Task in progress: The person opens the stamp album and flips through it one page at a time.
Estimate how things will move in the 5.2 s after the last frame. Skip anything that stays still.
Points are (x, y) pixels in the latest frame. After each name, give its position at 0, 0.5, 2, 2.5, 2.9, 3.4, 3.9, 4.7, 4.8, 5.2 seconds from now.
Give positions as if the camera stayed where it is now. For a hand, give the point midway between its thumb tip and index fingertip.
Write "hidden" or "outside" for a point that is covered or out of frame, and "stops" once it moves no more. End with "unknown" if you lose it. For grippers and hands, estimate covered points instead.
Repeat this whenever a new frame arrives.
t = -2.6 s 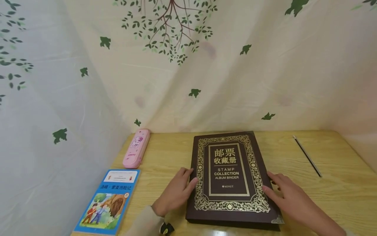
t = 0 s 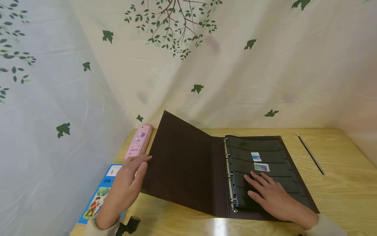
left hand: (151, 160) (166, 181) (170, 187) (169, 187) (169, 187) (170, 187) (170, 187) (170, 187) (170, 188) (167, 184)
right hand: (246, 184) (248, 179) (293, 176) (293, 173) (280, 170) (271, 171) (283, 162) (275, 153) (273, 151) (261, 150)

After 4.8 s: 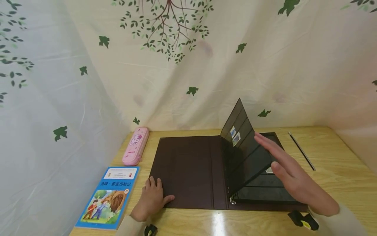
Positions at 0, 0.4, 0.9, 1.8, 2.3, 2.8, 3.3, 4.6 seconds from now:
left hand: (167, 188) (164, 185) (163, 156) (185, 185) stops
right hand: (263, 148) (252, 147) (221, 173) (266, 172) (282, 173) (282, 175) (284, 176) (283, 168)

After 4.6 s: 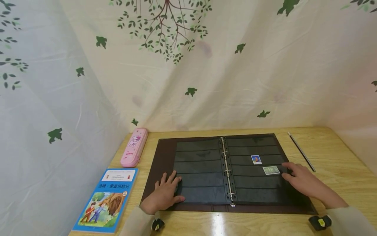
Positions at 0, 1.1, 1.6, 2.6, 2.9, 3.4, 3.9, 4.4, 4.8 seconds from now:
right hand: (283, 169) (278, 166) (275, 160) (257, 153) (240, 165) (222, 188) (223, 191) (229, 174) (225, 174)

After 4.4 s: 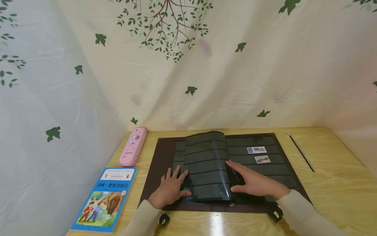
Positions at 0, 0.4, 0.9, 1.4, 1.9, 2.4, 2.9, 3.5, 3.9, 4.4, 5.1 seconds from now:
left hand: (190, 181) (186, 181) (178, 185) stops
right hand: (229, 174) (225, 174) (228, 171) (266, 171) (275, 171) (277, 170) (279, 168) (268, 170) (261, 164) (264, 144) (244, 156)

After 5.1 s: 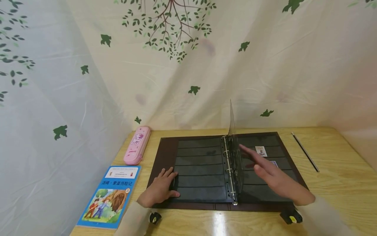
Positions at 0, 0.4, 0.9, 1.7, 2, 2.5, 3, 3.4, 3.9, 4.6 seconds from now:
left hand: (180, 183) (174, 167) (190, 171) (192, 178) (190, 178) (182, 181) stops
right hand: (246, 155) (227, 181) (225, 187) (230, 174) (227, 173) (227, 172) (262, 176) (282, 181) (283, 180) (284, 178)

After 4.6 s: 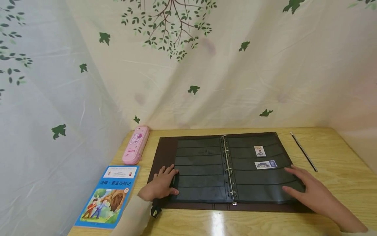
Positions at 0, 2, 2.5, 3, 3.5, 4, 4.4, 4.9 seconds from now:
right hand: (283, 178) (265, 151) (248, 156) (232, 171) (227, 183) (226, 185) (230, 176) (227, 175)

